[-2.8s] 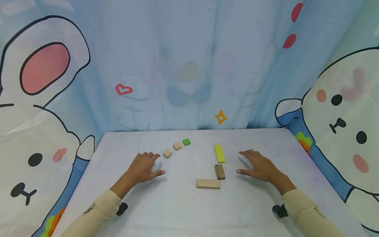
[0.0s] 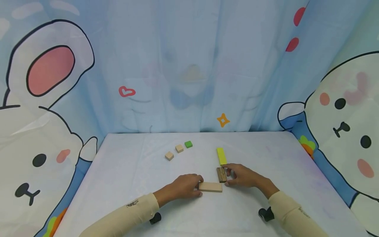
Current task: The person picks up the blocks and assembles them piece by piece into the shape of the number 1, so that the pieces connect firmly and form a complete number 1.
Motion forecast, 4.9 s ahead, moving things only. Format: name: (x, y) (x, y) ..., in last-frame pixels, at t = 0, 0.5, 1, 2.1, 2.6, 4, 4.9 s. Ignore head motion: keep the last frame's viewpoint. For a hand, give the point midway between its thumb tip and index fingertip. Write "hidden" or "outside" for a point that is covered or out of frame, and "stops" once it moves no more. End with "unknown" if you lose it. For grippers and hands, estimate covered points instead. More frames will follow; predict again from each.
long light wooden block: (210, 187) (210, 187) (210, 187) (208, 187) (206, 188) (201, 189) (200, 189)
dark brown wooden block: (221, 174) (221, 175) (221, 175) (222, 174) (222, 172) (217, 171) (213, 171)
left hand: (212, 186) (211, 185) (212, 185) (210, 186) (208, 186) (202, 187) (202, 187)
right hand: (233, 174) (232, 174) (232, 173) (232, 173) (232, 172) (228, 170) (224, 170)

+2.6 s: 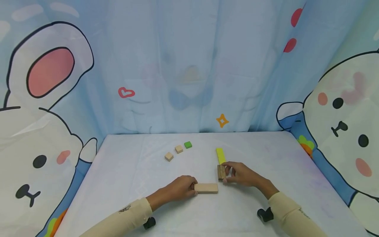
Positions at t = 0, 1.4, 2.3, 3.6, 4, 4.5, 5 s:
dark brown wooden block: (221, 172) (217, 171) (213, 171) (207, 172) (205, 172) (203, 173) (202, 174)
right hand: (231, 172) (227, 170) (224, 170) (217, 171) (215, 171) (213, 171) (211, 173)

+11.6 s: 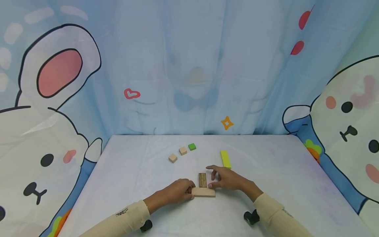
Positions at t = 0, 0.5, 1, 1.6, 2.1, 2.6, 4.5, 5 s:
right hand: (217, 175) (221, 172) (227, 168) (233, 164) (236, 162) (237, 160) stops

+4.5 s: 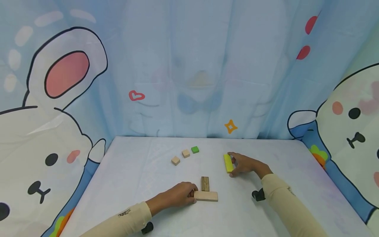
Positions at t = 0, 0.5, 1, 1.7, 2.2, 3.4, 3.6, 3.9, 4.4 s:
long yellow block: (229, 163) (229, 163) (229, 164) (228, 166) (227, 166) (222, 165) (221, 165) (219, 165) (216, 165)
right hand: (238, 163) (238, 163) (238, 164) (237, 164) (237, 164) (231, 165) (230, 164) (228, 165) (226, 165)

